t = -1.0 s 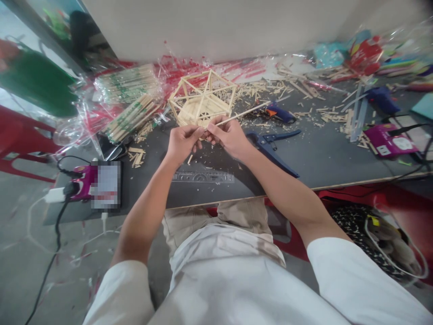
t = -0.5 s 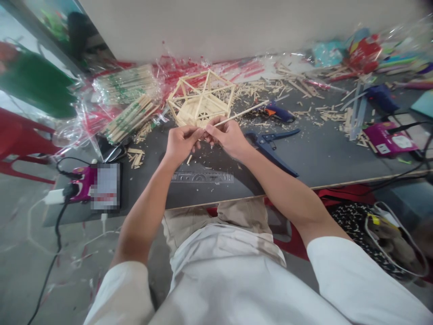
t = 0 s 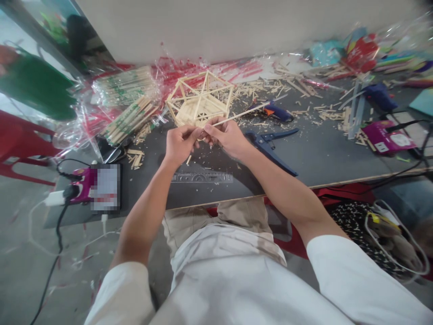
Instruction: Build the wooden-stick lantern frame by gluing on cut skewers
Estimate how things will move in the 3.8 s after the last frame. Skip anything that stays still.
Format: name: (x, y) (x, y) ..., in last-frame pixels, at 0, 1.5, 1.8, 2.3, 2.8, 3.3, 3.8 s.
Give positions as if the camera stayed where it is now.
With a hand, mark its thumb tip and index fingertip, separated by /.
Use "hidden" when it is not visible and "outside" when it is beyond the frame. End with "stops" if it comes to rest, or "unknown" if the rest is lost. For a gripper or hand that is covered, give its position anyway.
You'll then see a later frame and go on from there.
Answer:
long wooden skewer: (235, 117) (236, 116) (232, 116) (236, 124) (234, 122) (233, 123) (234, 153)
blue cutting pliers: (268, 146) (249, 151) (232, 151) (226, 146) (224, 146) (221, 144) (237, 178)
left hand: (204, 128)/(201, 137) (205, 128)/(202, 136) (202, 128)/(202, 135) (211, 132)/(209, 137) (209, 133)/(209, 136) (210, 134)/(208, 137) (216, 168)/(217, 168)
right hand: (200, 124)/(206, 130) (251, 152)/(259, 166) (223, 160)/(236, 166) (221, 152)/(229, 162) (217, 151)/(229, 168) (218, 149)/(226, 169) (234, 177)/(249, 199)

